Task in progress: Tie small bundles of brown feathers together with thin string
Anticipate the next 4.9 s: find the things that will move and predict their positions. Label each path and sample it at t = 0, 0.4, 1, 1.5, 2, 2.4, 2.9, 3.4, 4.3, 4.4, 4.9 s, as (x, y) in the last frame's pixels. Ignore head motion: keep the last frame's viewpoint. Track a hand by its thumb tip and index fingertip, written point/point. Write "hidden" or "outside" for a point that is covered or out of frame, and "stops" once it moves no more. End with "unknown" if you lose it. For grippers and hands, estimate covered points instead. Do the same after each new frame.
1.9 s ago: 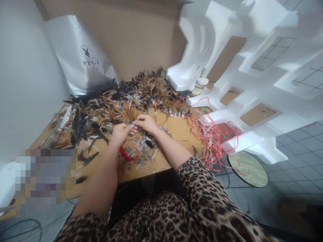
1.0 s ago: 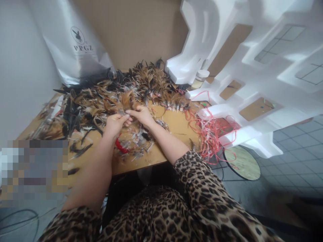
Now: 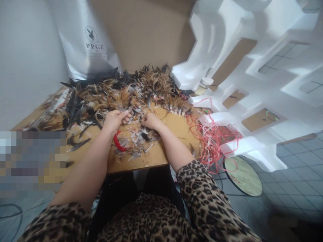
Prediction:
small bundle of brown feathers: (124, 102) (117, 98) (130, 109) (132, 107) (134, 113) (134, 118) (139, 121) (132, 110) (132, 106) (131, 106) (130, 112)
left hand: (129, 112)/(129, 115) (125, 110)/(126, 111) (132, 116)/(133, 116) (133, 117)/(132, 119) (137, 124)/(135, 127) (140, 129)/(136, 133) (144, 129)/(140, 133) (135, 115)/(134, 117) (132, 114)/(132, 116) (131, 114)/(131, 117) (132, 120)/(133, 123)
right hand: (142, 123)/(144, 124) (141, 116)/(143, 117) (141, 112)/(142, 112) (140, 113)/(139, 114) (134, 117)/(135, 119) (134, 121)/(134, 122) (141, 121)/(141, 121) (137, 116)/(137, 116) (135, 116)/(135, 117) (134, 116)/(135, 118) (133, 118)/(134, 121)

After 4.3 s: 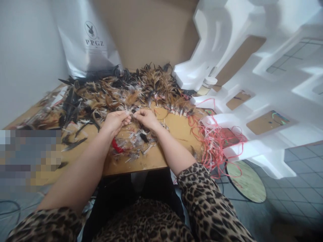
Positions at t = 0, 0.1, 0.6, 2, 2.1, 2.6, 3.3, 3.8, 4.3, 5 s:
small bundle of brown feathers: (131, 105) (130, 105) (129, 111) (132, 113) (134, 118) (136, 111) (135, 109) (134, 105) (135, 107) (136, 114)
left hand: (130, 114)/(131, 115) (130, 113)/(130, 116) (130, 119)/(132, 123) (134, 121)/(133, 124) (137, 125)/(134, 129) (133, 119)/(131, 119) (137, 121)/(136, 122) (134, 115)/(134, 115) (135, 115)/(136, 114) (136, 121)/(135, 119)
right hand: (133, 115)/(134, 117) (133, 115)/(134, 117) (132, 117)/(132, 120) (136, 118)/(136, 120) (137, 119)/(138, 121) (135, 116)/(134, 116) (139, 113)/(142, 113) (137, 114)/(139, 115) (137, 114)/(140, 114) (137, 119)/(138, 120)

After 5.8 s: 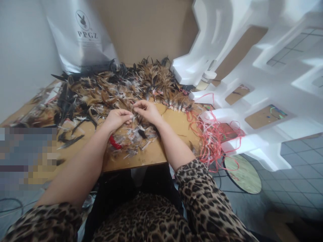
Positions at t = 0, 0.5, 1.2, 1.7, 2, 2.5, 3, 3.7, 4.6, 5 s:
left hand: (134, 118)/(132, 116) (133, 117)/(132, 116) (133, 117)/(131, 116) (132, 116)/(130, 116) (133, 117)/(131, 116) (130, 117)/(128, 115) (133, 119)/(130, 116) (130, 118)/(132, 117) (127, 119)/(128, 120) (131, 114)/(130, 116)
right hand: (135, 111)/(133, 108) (136, 115)/(134, 115) (136, 115)/(133, 114) (136, 113)/(135, 113) (136, 115)/(133, 114) (133, 117)/(133, 118) (134, 117)/(131, 116) (134, 119)/(132, 119) (139, 116)/(138, 116) (138, 114)/(137, 114)

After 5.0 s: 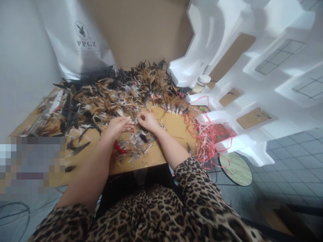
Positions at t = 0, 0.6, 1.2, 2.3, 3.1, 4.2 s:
small bundle of brown feathers: (132, 116) (131, 107) (132, 108) (131, 109) stops
right hand: (139, 119)/(138, 120) (136, 114)/(136, 115) (133, 117)/(137, 119) (133, 117)/(137, 118) (133, 117)/(135, 119) (131, 118)/(134, 118)

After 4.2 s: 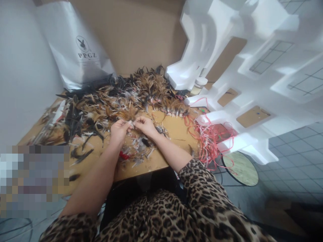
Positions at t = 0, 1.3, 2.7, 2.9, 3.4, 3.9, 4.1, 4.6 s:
small bundle of brown feathers: (131, 115) (181, 108) (180, 111) stops
left hand: (132, 122)/(129, 124) (123, 119)/(123, 116) (115, 117)/(115, 115) (115, 116)/(116, 115) (122, 118)/(123, 116) (129, 121)/(128, 119) (129, 121)/(128, 120) (134, 125)/(133, 124)
right hand: (133, 123)/(135, 123) (178, 114)/(176, 116) (170, 105)/(169, 103) (153, 109)/(152, 110) (141, 115)/(140, 115) (138, 119)/(136, 117) (138, 118)/(137, 119) (137, 123)/(136, 123)

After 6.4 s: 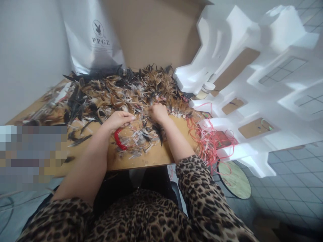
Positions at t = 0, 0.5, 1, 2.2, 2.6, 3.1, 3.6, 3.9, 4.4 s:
small bundle of brown feathers: (134, 116) (131, 109) (129, 107) (133, 111) (119, 101) (119, 101) (124, 104) (134, 106) (133, 106)
left hand: (135, 119)/(135, 120) (133, 114)/(133, 112) (131, 110)/(130, 112) (136, 117)/(136, 116) (122, 105)/(120, 106) (121, 105)/(119, 105) (128, 110)/(126, 109) (132, 113)/(130, 111) (132, 113)/(130, 112)
right hand: (151, 111)/(150, 111) (139, 106)/(139, 107) (131, 113)/(131, 113) (134, 107)/(136, 111) (137, 107)/(137, 109) (125, 113)/(129, 113) (136, 108)/(139, 109) (135, 111)/(137, 113) (133, 113)/(135, 114)

